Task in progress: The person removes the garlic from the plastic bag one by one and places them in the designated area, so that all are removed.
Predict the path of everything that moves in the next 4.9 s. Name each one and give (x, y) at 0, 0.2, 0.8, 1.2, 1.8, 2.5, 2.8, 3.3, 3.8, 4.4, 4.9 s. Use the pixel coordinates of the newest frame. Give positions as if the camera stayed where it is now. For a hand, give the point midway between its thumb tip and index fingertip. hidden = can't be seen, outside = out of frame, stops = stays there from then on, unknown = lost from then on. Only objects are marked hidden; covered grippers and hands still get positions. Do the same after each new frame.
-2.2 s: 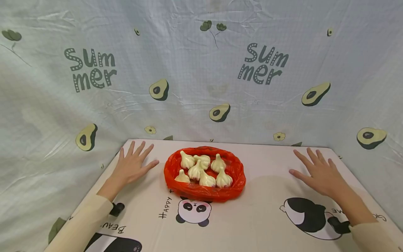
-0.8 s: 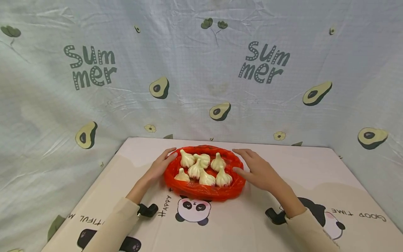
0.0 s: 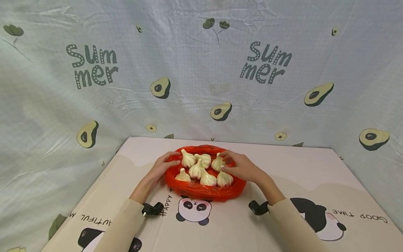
white garlic bulb: (225, 179) (225, 179) (225, 179) (223, 179) (221, 180) (222, 175) (225, 174) (233, 168) (242, 162) (254, 159) (261, 157)
right hand: (217, 163) (216, 166) (215, 172) (220, 177) (217, 181) (217, 176) (220, 174) (227, 169) (236, 162) (248, 158) (255, 156)

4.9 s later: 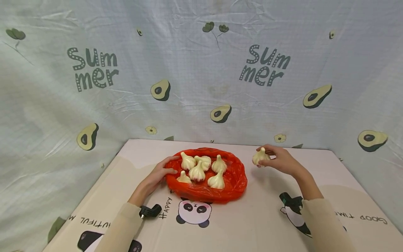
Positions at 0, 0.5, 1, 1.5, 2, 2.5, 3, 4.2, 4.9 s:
right hand: (255, 157) (258, 155) (256, 155) (254, 157) (255, 157) (257, 157) (260, 154) (252, 146) (239, 147)

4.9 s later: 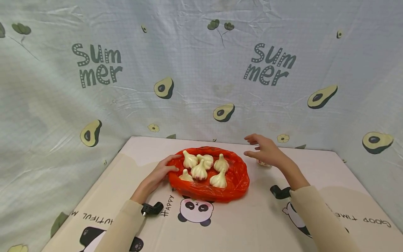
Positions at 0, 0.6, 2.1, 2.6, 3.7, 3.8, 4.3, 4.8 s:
white garlic bulb: (221, 165) (221, 165) (218, 166) (219, 166) (226, 158) (228, 157) (242, 157) (255, 154)
right hand: (242, 147) (228, 153) (215, 163) (214, 167) (219, 159) (221, 159) (235, 158) (249, 154)

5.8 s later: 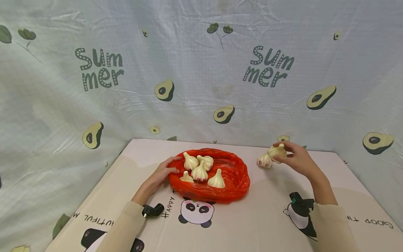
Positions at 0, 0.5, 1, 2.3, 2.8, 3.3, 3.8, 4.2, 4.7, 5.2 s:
white garlic bulb: (277, 153) (285, 153) (287, 157) (284, 164) stops
right hand: (270, 151) (278, 151) (280, 154) (280, 160) stops

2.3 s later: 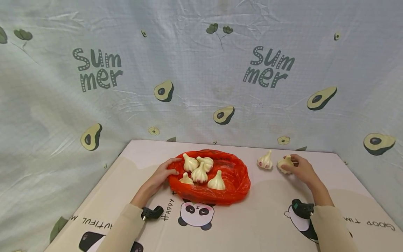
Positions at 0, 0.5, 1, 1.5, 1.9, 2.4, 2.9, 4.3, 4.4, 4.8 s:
right hand: (280, 162) (281, 162) (282, 163) (282, 163) (282, 163) (282, 164) (282, 163) (277, 145) (275, 144) (263, 144)

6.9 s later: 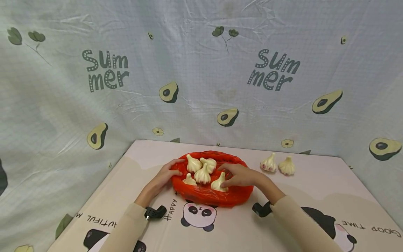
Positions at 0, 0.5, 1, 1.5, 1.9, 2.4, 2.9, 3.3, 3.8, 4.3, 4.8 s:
white garlic bulb: (220, 184) (218, 183) (217, 183) (219, 181) (222, 178) (226, 173) (232, 170) (243, 168) (259, 166) (273, 164) (285, 162)
right hand: (216, 179) (215, 181) (212, 184) (214, 182) (216, 177) (221, 172) (227, 170) (238, 168) (254, 165) (268, 162) (281, 158)

